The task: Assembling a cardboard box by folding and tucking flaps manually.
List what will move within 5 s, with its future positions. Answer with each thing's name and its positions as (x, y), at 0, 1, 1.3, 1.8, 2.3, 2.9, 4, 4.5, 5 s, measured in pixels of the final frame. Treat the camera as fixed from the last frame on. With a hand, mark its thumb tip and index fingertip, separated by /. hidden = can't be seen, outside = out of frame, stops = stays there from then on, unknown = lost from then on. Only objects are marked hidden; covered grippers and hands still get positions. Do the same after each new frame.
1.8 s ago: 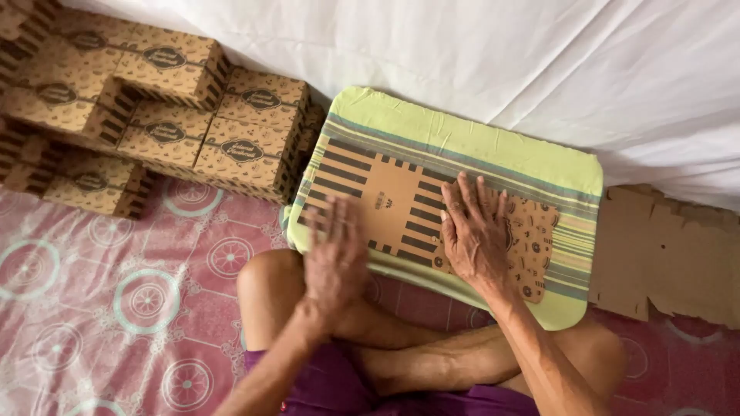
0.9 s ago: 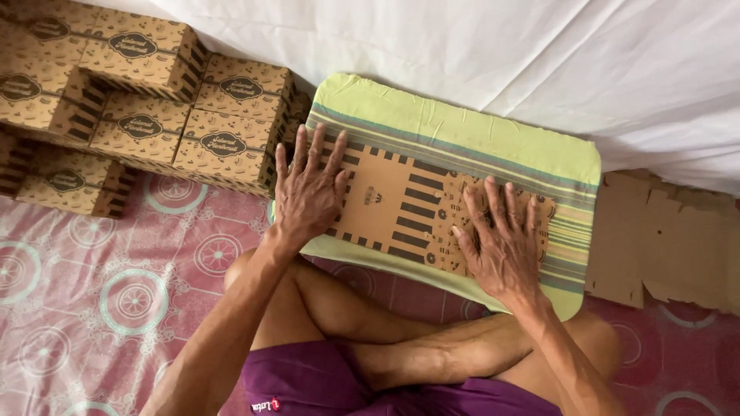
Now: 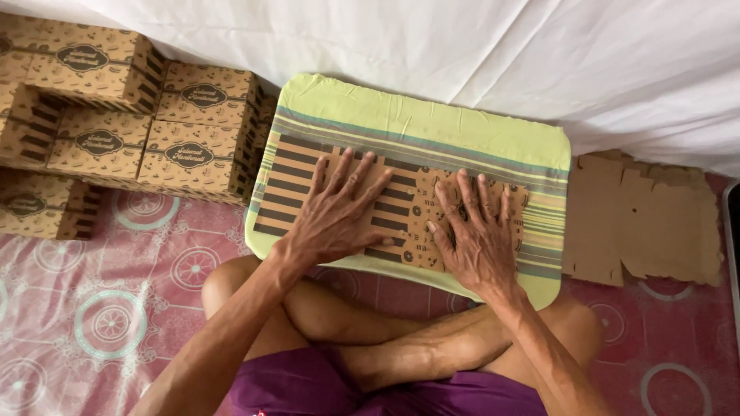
left hand: (392, 234)/(389, 168) (399, 239)/(386, 164) (396, 206)/(381, 132) (405, 174)/(376, 104) (355, 203)/(309, 158) (335, 199)/(294, 154) (300, 192)/(259, 150) (416, 194)/(415, 159) (311, 170)/(296, 136)
right hand: (432, 223)/(437, 184) (430, 225)/(432, 187) (432, 226)/(430, 187) (432, 228)/(432, 189) (430, 226)/(432, 187) (430, 224)/(430, 185) (431, 227)/(432, 189) (436, 228)/(439, 186) (466, 230)/(479, 188)

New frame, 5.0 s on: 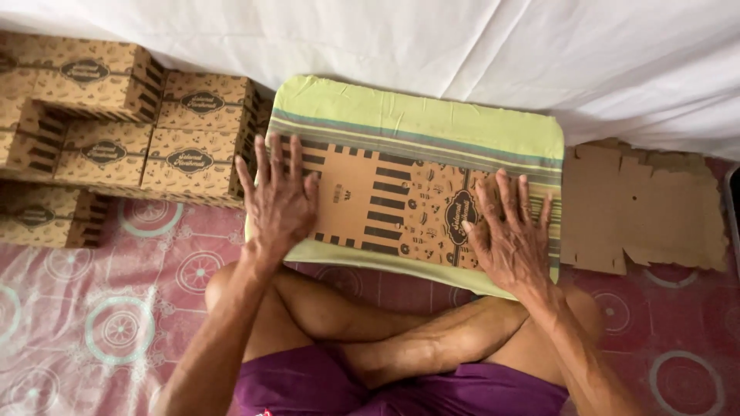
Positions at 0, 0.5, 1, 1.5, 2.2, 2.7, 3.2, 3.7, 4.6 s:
left hand: (310, 171)/(295, 138) (489, 227)/(475, 183) (463, 304)/(440, 246) (464, 196)/(451, 152) (456, 196)/(448, 156) (466, 201)/(468, 161) (455, 199)/(468, 162) (460, 199)/(464, 163) (463, 200)/(461, 161)
right hand: (466, 225)/(478, 182) (499, 213)/(496, 179) (484, 215)/(497, 176) (489, 243)/(500, 200) (464, 296)/(488, 257) (488, 289)/(523, 251) (481, 204)/(494, 167) (524, 184)/(526, 169) (526, 167)/(536, 181)

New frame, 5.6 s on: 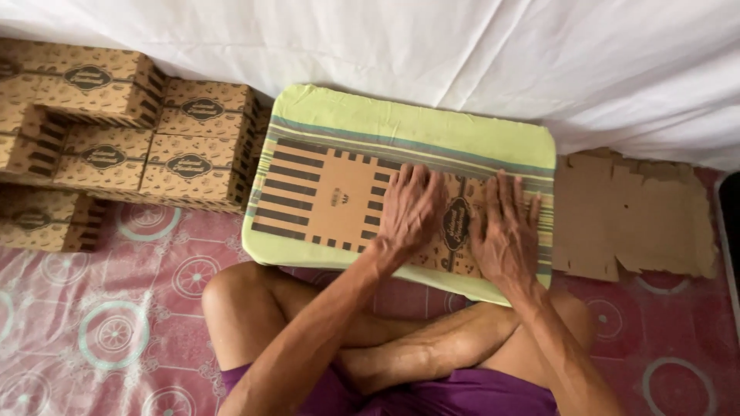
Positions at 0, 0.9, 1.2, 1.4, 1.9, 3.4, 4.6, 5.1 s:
left hand: (441, 187)/(436, 183) (417, 175)/(412, 178) (348, 163)/(344, 169) (309, 154)/(303, 161) (255, 135)/(250, 152) (297, 245)/(292, 259) (366, 197)/(358, 162) (311, 182)/(306, 145)
right hand: (474, 215)/(490, 181) (454, 233)/(445, 201) (455, 230)/(443, 201) (455, 231)/(444, 199) (458, 230)/(448, 200) (435, 254)/(432, 202) (436, 246)/(432, 200) (390, 230)/(399, 184)

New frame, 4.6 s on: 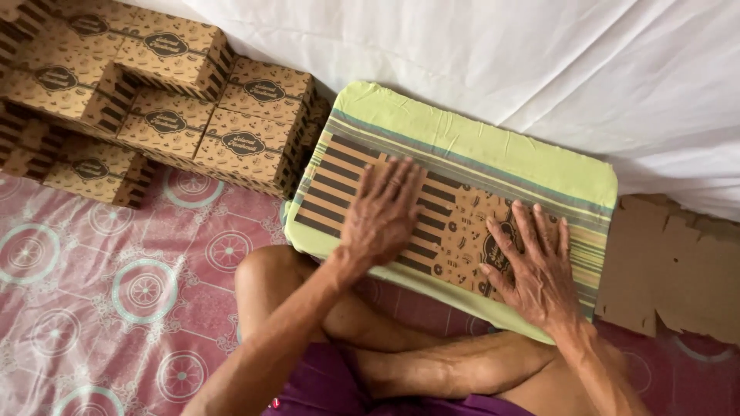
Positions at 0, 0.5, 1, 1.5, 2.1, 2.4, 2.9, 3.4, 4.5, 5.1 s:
left hand: (421, 205)/(418, 168) (368, 180)/(369, 142) (372, 182)/(374, 144) (402, 201)/(404, 162) (490, 277)/(487, 228) (475, 340)/(470, 281) (501, 239)/(492, 199) (487, 312)/(481, 259) (503, 240)/(495, 194) (500, 239)/(498, 194)
right hand: (483, 267)/(489, 219) (437, 242)/(456, 197) (471, 240)/(486, 198) (505, 253)/(521, 211) (515, 248)/(528, 209) (513, 250)/(531, 210) (509, 250)/(524, 212) (509, 249)/(527, 208) (486, 342)/(524, 299) (494, 280)/(536, 240)

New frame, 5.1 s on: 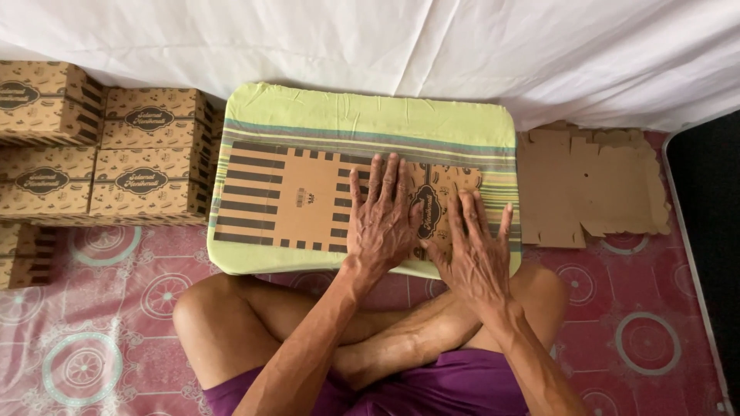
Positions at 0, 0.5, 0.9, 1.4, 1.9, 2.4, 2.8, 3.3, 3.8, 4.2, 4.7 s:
left hand: (418, 204)/(405, 163) (417, 206)/(399, 163) (417, 205)/(400, 165) (417, 206)/(406, 164) (386, 215)/(369, 173) (288, 184)/(261, 150) (379, 200)/(364, 160) (370, 278)/(353, 230) (359, 202)/(344, 165) (304, 194)/(279, 165) (323, 194)/(311, 149)
right hand: (421, 244)/(450, 196) (423, 301)/(453, 247) (429, 320)/(452, 269) (431, 224)/(446, 181) (430, 204)/(444, 163) (433, 204)/(448, 162) (389, 210)/(381, 171) (373, 219)/(379, 170) (370, 222)/(373, 175) (365, 226)/(370, 176) (372, 217)/(371, 176)

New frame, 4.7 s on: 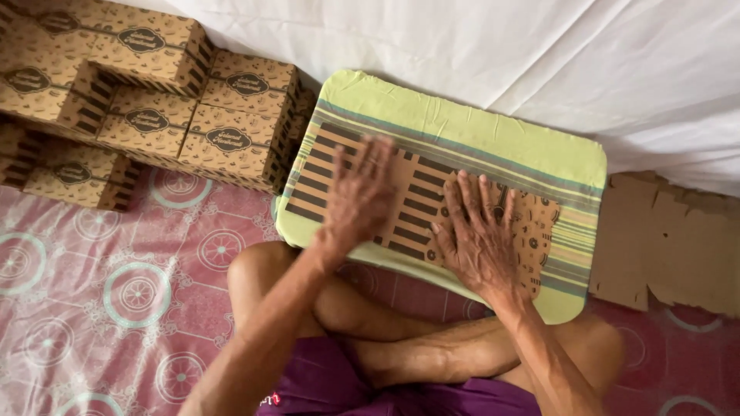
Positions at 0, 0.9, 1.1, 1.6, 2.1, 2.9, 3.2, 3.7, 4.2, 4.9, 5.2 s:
left hand: (392, 188)/(392, 142) (373, 201)/(365, 161) (327, 190)/(312, 154) (410, 230)/(407, 188) (381, 217)/(371, 175) (383, 190)/(367, 152) (447, 203)/(441, 164) (369, 175)/(352, 134) (510, 232)/(507, 186) (506, 264)/(493, 215) (506, 228)/(499, 182)
right hand: (438, 222)/(447, 181) (443, 221)/(444, 181) (434, 223)/(444, 181) (440, 219)/(444, 182) (443, 219)/(447, 181) (447, 222)/(449, 184) (452, 221)/(455, 183) (504, 245)/(518, 202) (517, 241)/(519, 203) stops

